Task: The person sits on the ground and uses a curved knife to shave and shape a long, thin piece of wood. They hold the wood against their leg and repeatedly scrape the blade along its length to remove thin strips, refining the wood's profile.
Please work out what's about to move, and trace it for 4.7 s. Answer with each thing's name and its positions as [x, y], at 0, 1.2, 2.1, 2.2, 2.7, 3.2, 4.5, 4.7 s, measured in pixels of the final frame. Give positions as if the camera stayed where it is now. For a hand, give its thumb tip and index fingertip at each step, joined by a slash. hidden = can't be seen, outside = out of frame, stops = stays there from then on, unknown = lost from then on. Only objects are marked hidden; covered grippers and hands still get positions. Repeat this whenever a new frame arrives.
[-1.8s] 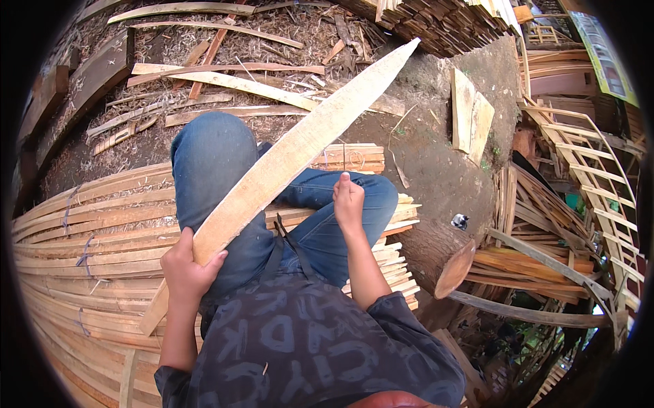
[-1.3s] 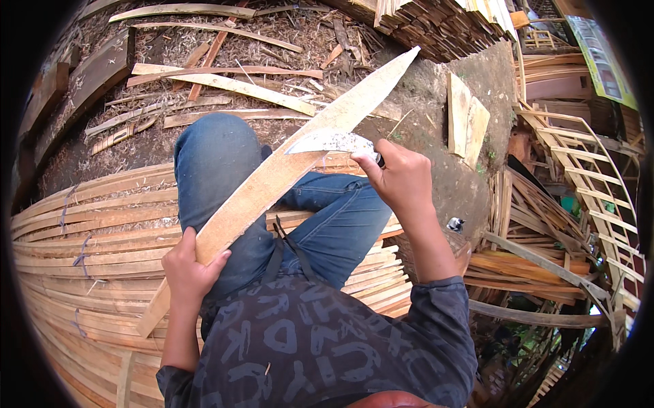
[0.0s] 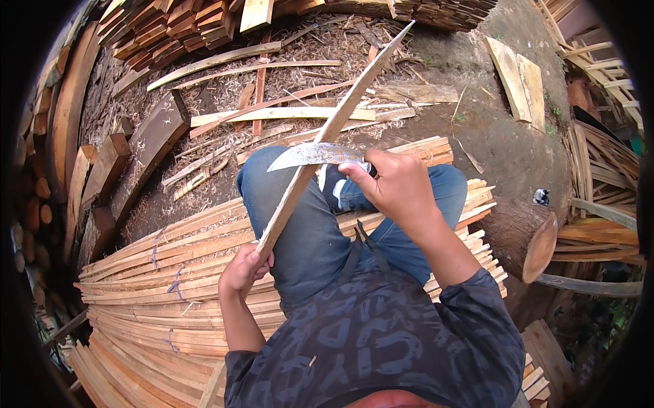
long pointed wooden slat: [305, 173] [300, 178] [302, 162] [300, 162] [304, 161] [323, 171] [345, 181] [333, 176]
curved knife with black handle: [327, 154] [328, 144] [418, 162] [395, 143] [352, 76] [439, 169] [448, 163] [409, 144]
left hand: [256, 251]/[269, 266] [256, 245]/[267, 263] [256, 245]/[269, 263] [255, 245]/[269, 263] [263, 246]/[274, 263] [280, 255]/[278, 264] [311, 263]/[283, 260] [306, 262]/[279, 261]
right hand: [343, 171]/[376, 174] [342, 160]/[374, 158] [419, 172]/[414, 194] [396, 158]/[399, 178] [364, 84]/[399, 86] [439, 179]/[439, 201] [447, 173]/[441, 195] [407, 153]/[417, 174]

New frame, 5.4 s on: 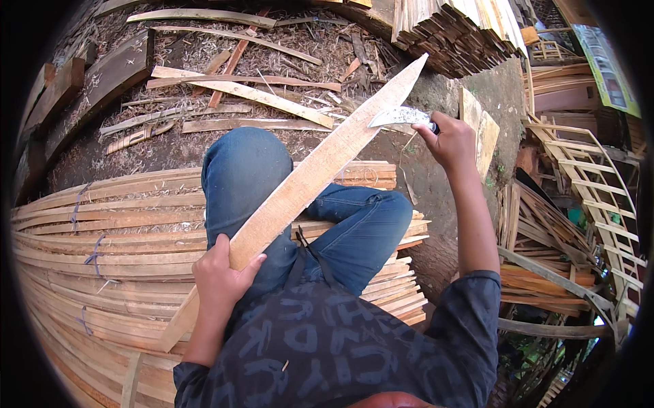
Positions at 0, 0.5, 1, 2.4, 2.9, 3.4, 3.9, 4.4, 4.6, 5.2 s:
long pointed wooden slat: [302, 184] [307, 176] [307, 173] [300, 171] [297, 170] [295, 173] [299, 181] [252, 159] [250, 157] [254, 164]
curved knife with black handle: [407, 115] [401, 114] [481, 140] [469, 105] [330, 186] [405, 89] [408, 189] [344, 107] [322, 98] [309, 92]
left hand: [262, 251]/[229, 250] [270, 254]/[235, 251] [267, 253]/[233, 252] [262, 246]/[227, 241] [258, 249]/[224, 243] [260, 245]/[225, 240] [255, 256]/[223, 245] [216, 244]/[215, 249] [212, 240]/[208, 246] [230, 246]/[231, 274]
right hand: [405, 123]/[433, 130] [401, 133]/[431, 141] [479, 148]/[473, 176] [474, 119]/[480, 140] [333, 198]/[355, 203] [412, 99]/[442, 112] [427, 191]/[412, 210] [358, 134]/[364, 138] [351, 132]/[356, 126] [340, 124]/[353, 126]

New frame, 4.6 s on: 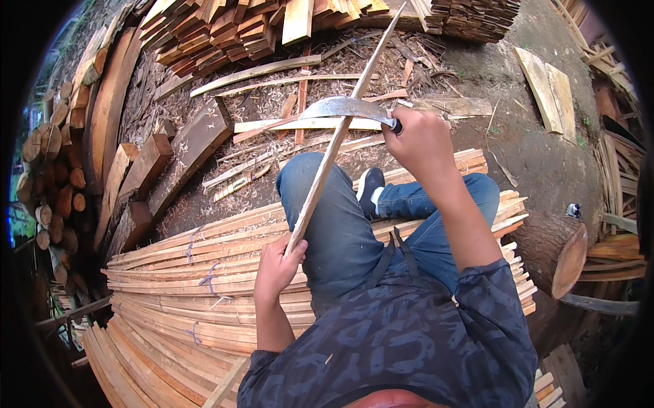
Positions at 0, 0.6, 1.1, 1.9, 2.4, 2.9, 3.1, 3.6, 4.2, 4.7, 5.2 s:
long pointed wooden slat: [324, 171] [325, 175] [328, 179] [339, 185] [351, 191] [333, 186] [329, 187] [335, 191] [336, 183] [335, 184] [327, 188]
curved knife with black handle: [353, 107] [346, 106] [340, 101] [345, 123] [418, 70] [410, 173] [364, 133] [350, 99] [427, 152] [332, 132] [336, 113]
left hand: [303, 242]/[302, 249] [316, 244]/[320, 269] [327, 244]/[334, 268] [331, 259]/[335, 278] [332, 269]/[333, 283] [327, 266]/[336, 280] [326, 262]/[337, 276] [329, 263]/[338, 277] [329, 268]/[339, 278] [329, 265]/[339, 273] [327, 260]/[338, 274]
right hand: [386, 126]/[391, 119] [381, 122]/[394, 121] [371, 104]/[377, 99] [377, 131]/[383, 130] [430, 89]/[436, 88] [402, 182]/[406, 187] [379, 144]/[385, 143] [380, 109]/[387, 107] [430, 168]/[437, 171] [363, 141]/[373, 140] [363, 121]/[369, 117]

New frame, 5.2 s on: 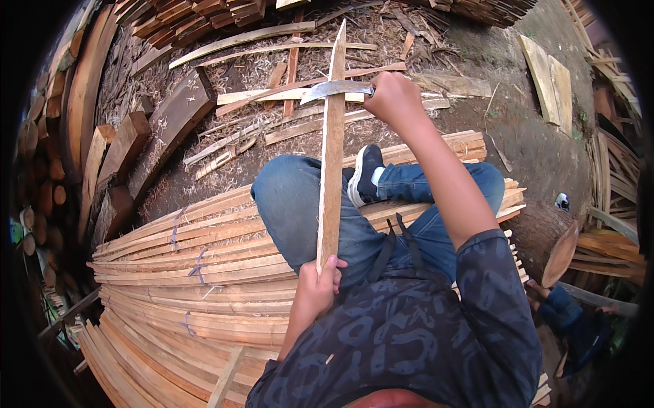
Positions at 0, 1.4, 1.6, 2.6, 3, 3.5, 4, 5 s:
long pointed wooden slat: [331, 173] [324, 165] [323, 162] [338, 168] [343, 165] [317, 163] [356, 167] [388, 162]
curved knife with black handle: [342, 87] [342, 96] [334, 92] [423, 55] [419, 181] [400, 88] [388, 105] [458, 143]
left hand: [333, 255]/[344, 268] [330, 252]/[341, 264] [328, 249]/[339, 265] [335, 261]/[341, 272] [334, 263]/[338, 276] [314, 270]/[309, 278] [331, 263]/[324, 271] [346, 268]/[326, 276]
right hand: [374, 98]/[380, 94] [375, 107]/[380, 104] [361, 98]/[364, 96] [426, 57]/[431, 60] [410, 177]/[414, 191] [417, 107]/[423, 104] [421, 113]/[429, 111] [446, 146]/[450, 154]

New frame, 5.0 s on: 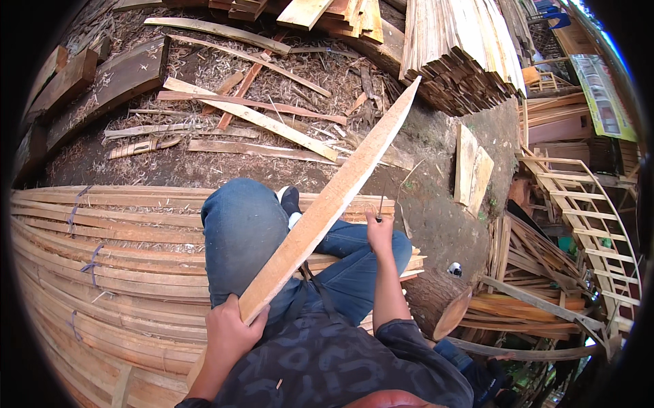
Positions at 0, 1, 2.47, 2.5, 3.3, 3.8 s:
long pointed wooden slat: [322, 214] [311, 206] [302, 224] [301, 225] [302, 232] [299, 231]
curved knife with black handle: [380, 208] [422, 83] [343, 206] [340, 208] [360, 195] [343, 225]
left hand: [264, 307]/[242, 313] [274, 301]/[247, 308] [279, 300]/[247, 307] stops
right hand: [369, 209]/[369, 216] [422, 113]/[425, 118] [365, 236]/[370, 226] [365, 234]/[370, 225] [375, 210]/[393, 197] [376, 247]/[380, 227]

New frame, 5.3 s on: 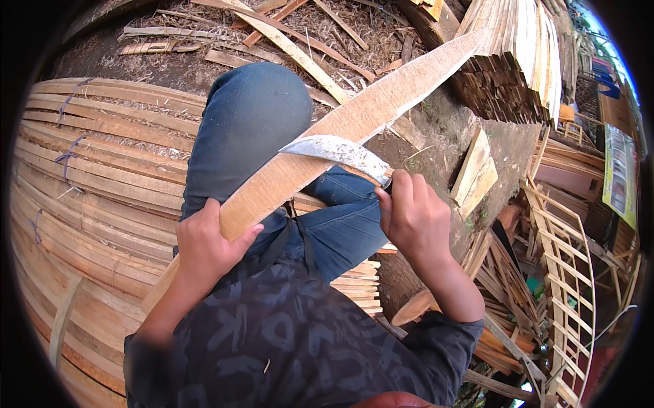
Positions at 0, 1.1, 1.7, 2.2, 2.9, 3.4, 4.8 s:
long pointed wooden slat: [306, 158] [291, 137] [291, 140] [291, 138] [303, 137] [292, 142] [294, 134]
curved knife with black handle: [345, 152] [356, 119] [322, 142] [332, 146] [391, 120] [334, 140] [444, 113]
left hand: [261, 226]/[219, 224] [242, 222]/[208, 218] [244, 221]/[212, 218] [250, 221]/[213, 220] [258, 218]/[218, 217] [251, 216]/[216, 216] [239, 226]/[209, 223]
right hand: [375, 188]/[397, 177] [383, 163]/[402, 159] [371, 167]/[394, 159] [367, 177]/[389, 165] [406, 153]/[424, 155] [371, 168]/[394, 168] [442, 146]/[446, 147]

